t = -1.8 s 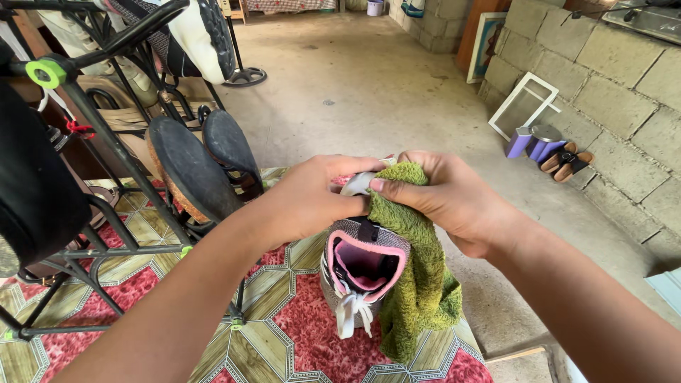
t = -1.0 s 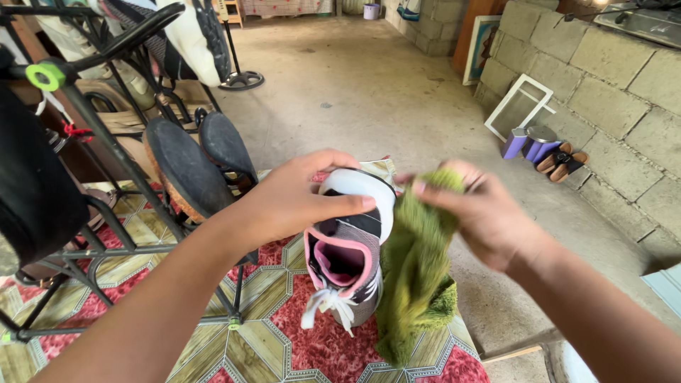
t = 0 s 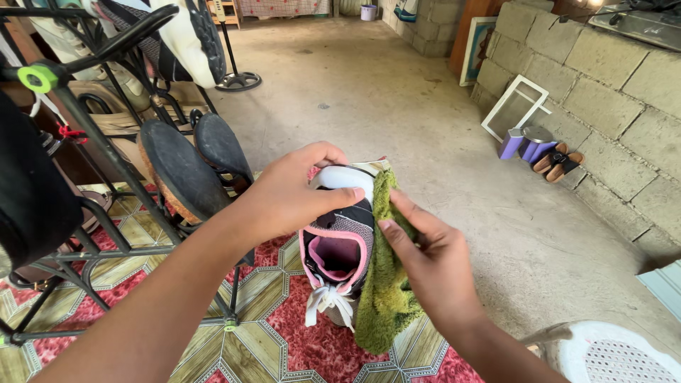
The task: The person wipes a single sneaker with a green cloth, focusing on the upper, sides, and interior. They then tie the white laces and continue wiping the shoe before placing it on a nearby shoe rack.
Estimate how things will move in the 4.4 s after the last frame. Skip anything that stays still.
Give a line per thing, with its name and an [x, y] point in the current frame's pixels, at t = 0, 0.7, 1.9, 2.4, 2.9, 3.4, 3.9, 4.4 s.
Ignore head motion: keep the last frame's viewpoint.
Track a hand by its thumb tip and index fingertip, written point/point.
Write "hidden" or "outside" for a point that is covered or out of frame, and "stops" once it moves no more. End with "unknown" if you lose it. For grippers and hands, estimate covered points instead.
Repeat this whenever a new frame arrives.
grey sneaker with pink trim and white laces: [338, 250] [345, 252] [348, 244] [344, 243] [340, 240] [340, 242] [326, 257] [341, 240]
green cloth: [385, 271] [391, 307] [394, 294] [382, 250] [372, 252] [394, 294] [389, 245] [373, 282]
left hand: [355, 197]/[345, 175] [358, 202]/[356, 176] [344, 163]/[349, 165] [344, 178]/[333, 160] [334, 176]/[327, 163] [356, 227]/[331, 161] [324, 199]/[311, 207] [346, 178]/[349, 183]
right hand: [386, 222]/[388, 191] [390, 257]/[393, 236] [394, 246]/[391, 222] [369, 222]/[362, 202] [368, 228]/[360, 205] [363, 248]/[386, 214] [395, 188]/[387, 192] [351, 217]/[339, 212]

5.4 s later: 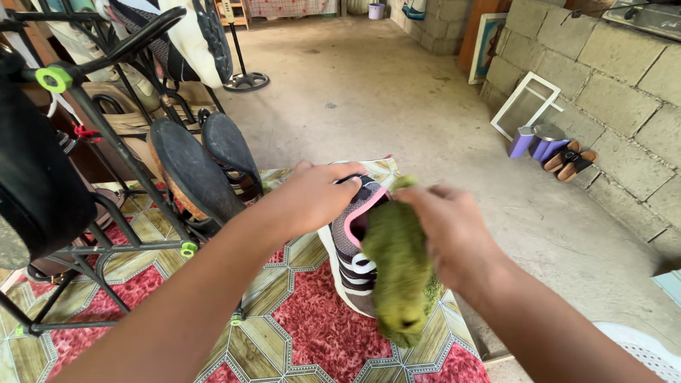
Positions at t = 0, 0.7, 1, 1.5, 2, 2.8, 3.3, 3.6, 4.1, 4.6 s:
grey sneaker with pink trim and white laces: [351, 243] [357, 237] [356, 240] [363, 219] [373, 216] [357, 246] [361, 227] [338, 240] [229, 290] [145, 328]
green cloth: [399, 266] [389, 288] [400, 278] [380, 284] [383, 286] [408, 288] [382, 290] [368, 291] [281, 325] [207, 355]
left hand: [352, 185]/[360, 171] [369, 190]/[381, 174] [356, 183]/[367, 171] [362, 185]/[376, 173] [373, 186]/[382, 168] [362, 185]/[375, 168] [367, 188]/[374, 170] [342, 189]/[351, 176] [222, 218]/[225, 200] [130, 243]/[131, 226]
right hand: [405, 194]/[407, 199] [381, 200]/[362, 200] [396, 219]/[371, 225] [384, 207]/[376, 207] [370, 208]/[358, 209] [379, 219]/[366, 221] [372, 203]/[357, 202] [352, 204]/[339, 204] [244, 234]/[233, 238] [167, 257]/[153, 257]

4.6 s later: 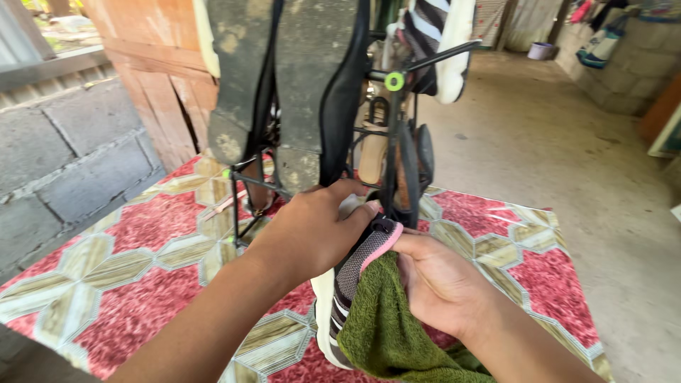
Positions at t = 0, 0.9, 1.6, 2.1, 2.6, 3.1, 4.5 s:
grey sneaker with pink trim and white laces: [351, 279] [351, 273] [364, 290] [363, 289] [370, 291] [385, 282] [381, 285]
green cloth: [388, 324] [382, 330] [404, 344] [428, 338] [418, 356] [418, 334] [437, 330]
left hand: [370, 209]/[357, 195] [369, 210]/[368, 201] [379, 213]/[376, 197] [375, 207]/[373, 194] [401, 218]/[400, 202] [421, 206]/[415, 193] [408, 205]/[403, 192]
right hand: [381, 230]/[366, 225] [376, 245]/[367, 237] [384, 258]/[370, 249] [405, 272]/[383, 270] [385, 296]/[381, 297] [417, 244]/[407, 243] [430, 252]/[409, 253]

